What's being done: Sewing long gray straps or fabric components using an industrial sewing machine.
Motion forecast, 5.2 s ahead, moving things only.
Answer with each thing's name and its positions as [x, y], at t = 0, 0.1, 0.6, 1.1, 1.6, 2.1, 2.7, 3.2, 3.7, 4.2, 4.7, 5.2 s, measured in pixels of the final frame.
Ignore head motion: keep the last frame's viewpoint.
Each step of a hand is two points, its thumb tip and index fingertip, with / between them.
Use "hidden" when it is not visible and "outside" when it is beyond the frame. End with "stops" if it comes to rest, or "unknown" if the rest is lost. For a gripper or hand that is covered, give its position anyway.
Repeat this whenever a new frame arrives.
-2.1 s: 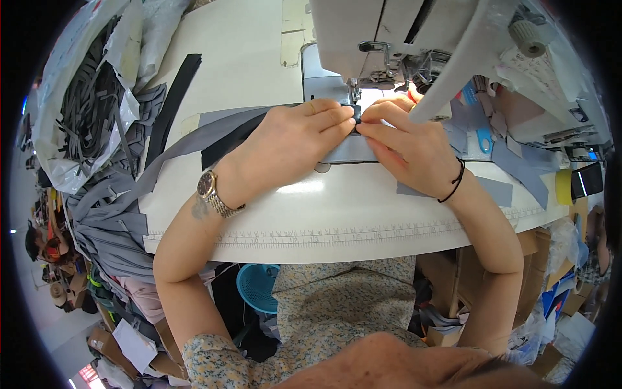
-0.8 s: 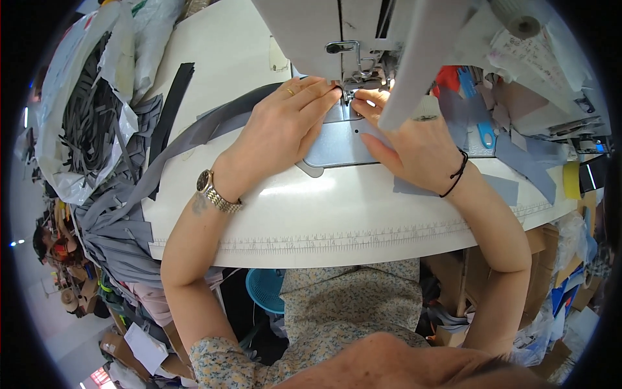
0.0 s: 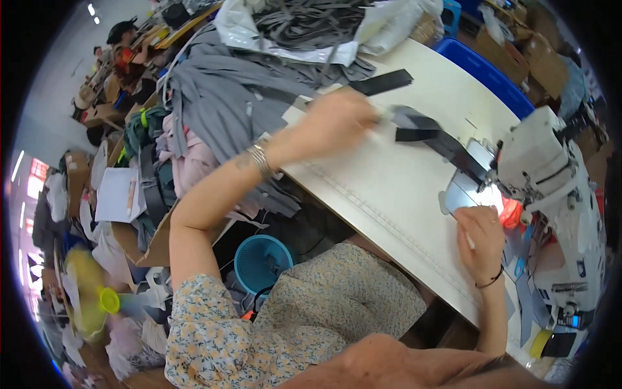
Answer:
long gray zipper tape: [397, 116] [448, 151] [367, 52] [355, 201] [356, 172] [340, 103] [365, 98] [367, 99] [370, 101] [365, 100] [360, 101] [365, 100]
wide gray fabric strip: [416, 128] [416, 127] [416, 127] [435, 154] [450, 180] [456, 177] [457, 186] [455, 184] [458, 191] [454, 180] stops
left hand: [369, 129]/[374, 120] [439, 186]/[432, 176] [389, 38]/[390, 51] [438, 197]/[445, 195] [442, 223]/[446, 216] [430, 203]/[441, 196] [441, 189]/[462, 184] [439, 186]/[459, 188] [449, 184]/[460, 184] [439, 175]/[455, 176] [440, 171]/[455, 171] [442, 187]/[458, 192]
right hand: [453, 233]/[454, 212] [405, 235]/[405, 200] [373, 176]/[368, 144] [413, 290]/[395, 246] [457, 227]/[456, 203] [444, 232]/[452, 203] [445, 230]/[456, 208] [450, 228]/[461, 211] [461, 226]/[463, 210] [467, 224]/[468, 203] [467, 222]/[467, 195] [471, 222]/[466, 207]

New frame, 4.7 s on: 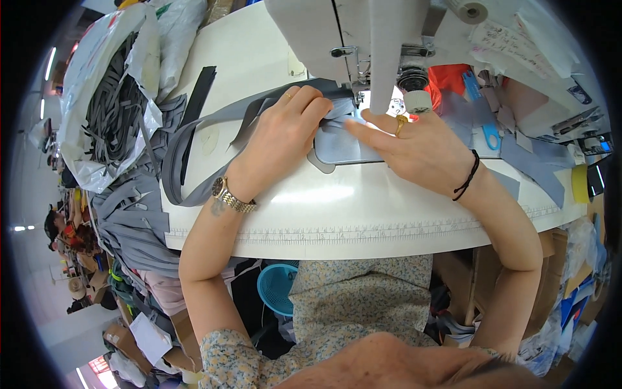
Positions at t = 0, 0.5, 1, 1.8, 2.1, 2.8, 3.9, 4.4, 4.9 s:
long gray zipper tape: [174, 163] [175, 160] [174, 163] [175, 164] [174, 160] [177, 178] [172, 165] stops
thin gray ribbon: hidden hidden hidden hidden hidden [144, 133] [337, 141] [369, 147] [349, 160]
left hand: [313, 120]/[325, 107] [325, 137]/[341, 129] [310, 127]/[321, 114] [328, 141]/[349, 133] [332, 136]/[348, 130] [165, 139]/[155, 154] [318, 152]/[308, 156] [345, 151]/[353, 134] [334, 132]/[344, 119]
right hand: [385, 145]/[356, 121] [392, 139]/[373, 128] [390, 142]/[369, 128] [392, 147]/[373, 132] [392, 143]/[374, 128] [395, 137]/[378, 127] [380, 146]/[368, 131] stops

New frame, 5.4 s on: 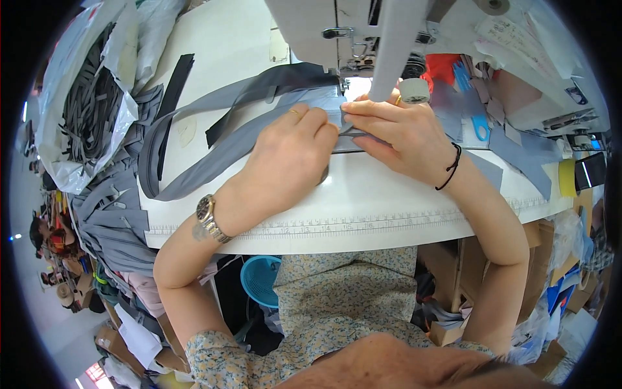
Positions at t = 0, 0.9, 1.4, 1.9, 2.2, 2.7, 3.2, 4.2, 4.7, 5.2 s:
long gray zipper tape: [150, 160] [148, 158] [151, 157] [145, 166] [144, 166] [225, 153] [151, 154] stops
black fabric strip: [267, 82] [267, 82] [267, 82] [267, 82] [267, 82] [264, 79] [297, 80] [297, 77] stops
wide gray fabric strip: [313, 97] [320, 100] [328, 96] [331, 94] [308, 101] [308, 99] hidden hidden hidden hidden
thin gray ribbon: [348, 133] [320, 131] [252, 91] [256, 90] [293, 118] [287, 115] [246, 116] [254, 105] stops
left hand: [323, 148]/[323, 140] [288, 109]/[293, 93] [315, 129]/[328, 111] [319, 128]/[318, 113] [228, 131]/[222, 126] [222, 123]/[218, 108] [315, 131]/[327, 113] [328, 124]/[333, 112] [326, 115]/[335, 104] [318, 121]/[337, 101]
right hand: [360, 140]/[353, 122] [362, 137]/[352, 124] [364, 137]/[353, 124] [368, 140]/[353, 119] [365, 138]/[353, 116] [355, 140]/[347, 115] [354, 146]/[349, 122] [362, 142]/[358, 117] [364, 132]/[361, 111] [378, 115]/[369, 110]

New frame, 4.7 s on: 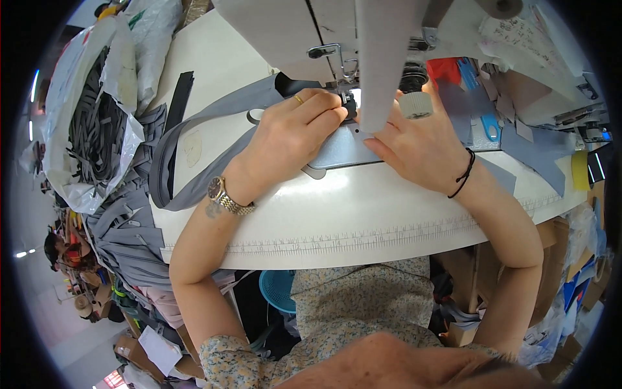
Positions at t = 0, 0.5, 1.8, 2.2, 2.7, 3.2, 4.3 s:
long gray zipper tape: [161, 170] [160, 174] [151, 186] [144, 190] [150, 182] [149, 183] [156, 182]
black fabric strip: [289, 86] [294, 85] [292, 129] [354, 131] hidden hidden hidden
wide gray fabric strip: hidden hidden hidden hidden [366, 159] [361, 154] [368, 120]
thin gray ribbon: [253, 116] [256, 116] [248, 165] hidden hidden hidden hidden
left hand: [331, 126]/[339, 113] [323, 132]/[341, 110] [311, 195]/[319, 181] [320, 182]/[320, 158] [323, 176]/[324, 147] [331, 149]/[335, 129] [329, 113]/[332, 95]
right hand: [371, 139]/[366, 118] [384, 120]/[375, 116] [311, 136]/[282, 118] [346, 103]/[362, 134] [388, 170]/[405, 161] [376, 135]/[363, 120] [391, 111]/[376, 97]

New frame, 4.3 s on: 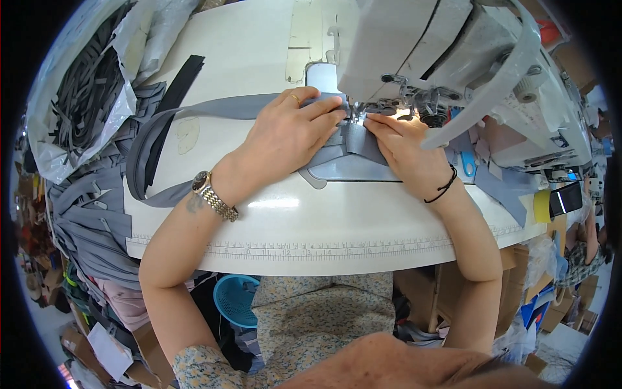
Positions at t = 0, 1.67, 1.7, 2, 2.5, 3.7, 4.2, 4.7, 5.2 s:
long gray zipper tape: [139, 160] [145, 138] [145, 137] [147, 132] [130, 191] [252, 289] [245, 325] [262, 315] [264, 283]
wide gray fabric strip: [362, 143] [367, 127] [368, 126] [383, 125] [312, 93] [323, 206] [301, 231] [330, 233] [324, 217]
left hand: [329, 130]/[335, 114] [313, 133]/[336, 115] [311, 130]/[335, 112] [309, 125]/[332, 104] [281, 158]/[287, 131] [219, 188]/[216, 187] [220, 156]/[225, 151] [301, 159]/[310, 152] [308, 180]/[319, 148]
right hand: [382, 139]/[372, 124] [372, 128]/[367, 120] [373, 125]/[370, 118] [393, 119]/[392, 115] [384, 121]/[370, 107] [371, 257]/[366, 253] [395, 302]/[390, 300] [337, 227]/[336, 221] [339, 249]/[326, 219]

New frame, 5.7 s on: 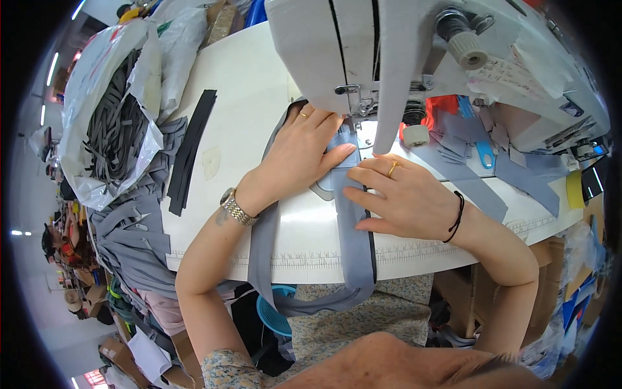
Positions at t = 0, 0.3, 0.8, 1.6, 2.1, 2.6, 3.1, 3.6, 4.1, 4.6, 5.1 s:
wide gray fabric strip: [352, 214] [355, 215] [347, 217] [349, 210] [349, 173] [355, 151] [351, 160] [353, 175] [340, 124] stops
small gray fabric tab: hidden hidden hidden hidden hidden hidden hidden [438, 112] [352, 191] [360, 176] [361, 171]
left hand: [346, 150]/[338, 118] [350, 146]/[337, 124] [340, 169]/[346, 145] [347, 169]/[357, 143] [352, 176]/[347, 140] [346, 159]/[352, 136] [340, 155]/[344, 134] [346, 162]/[349, 139] [334, 163]/[343, 147] [345, 177]/[357, 160] [347, 183]/[354, 162]
right hand: [365, 225]/[355, 194] [372, 225]/[362, 191] [373, 222]/[359, 204] [375, 222]/[360, 207] [374, 228]/[360, 212] [376, 198]/[361, 179] [450, 95]/[450, 89] [444, 128]/[445, 121] [375, 215]/[356, 196] [374, 215]/[365, 199] [377, 214]/[367, 203]

